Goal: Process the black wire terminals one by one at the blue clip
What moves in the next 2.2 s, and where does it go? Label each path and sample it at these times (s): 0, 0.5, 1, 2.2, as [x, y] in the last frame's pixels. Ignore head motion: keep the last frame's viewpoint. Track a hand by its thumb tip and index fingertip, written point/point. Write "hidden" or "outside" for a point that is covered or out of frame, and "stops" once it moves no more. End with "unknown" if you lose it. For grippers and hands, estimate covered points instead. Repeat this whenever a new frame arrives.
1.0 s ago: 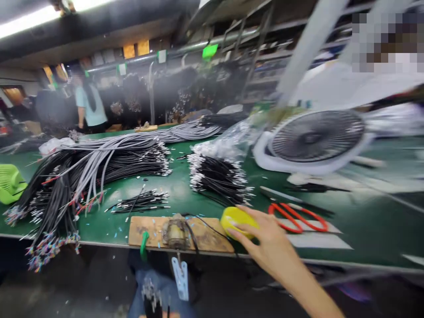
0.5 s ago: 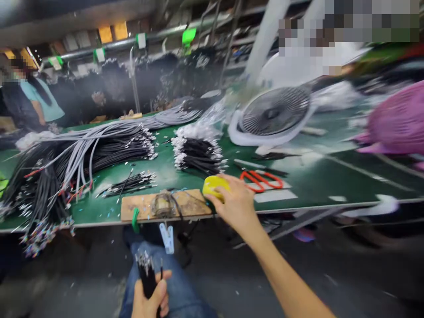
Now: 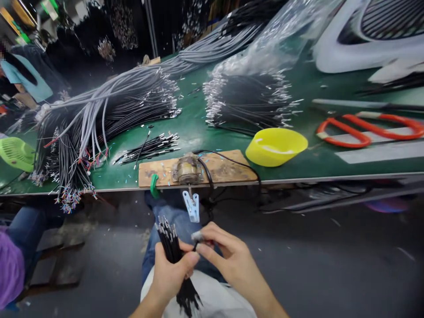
bundle of black wires: [176, 262] [182, 257] [178, 254] [171, 233]
single black wire: [195, 246] [195, 239] [194, 237] [193, 227]
left hand: [195, 252]/[189, 251] [191, 237]/[190, 242] [193, 238]/[189, 241] [193, 226]/[192, 231]
right hand: [194, 240]/[195, 248] [198, 227]/[193, 238] [194, 225]/[197, 236] [194, 192]/[183, 199]

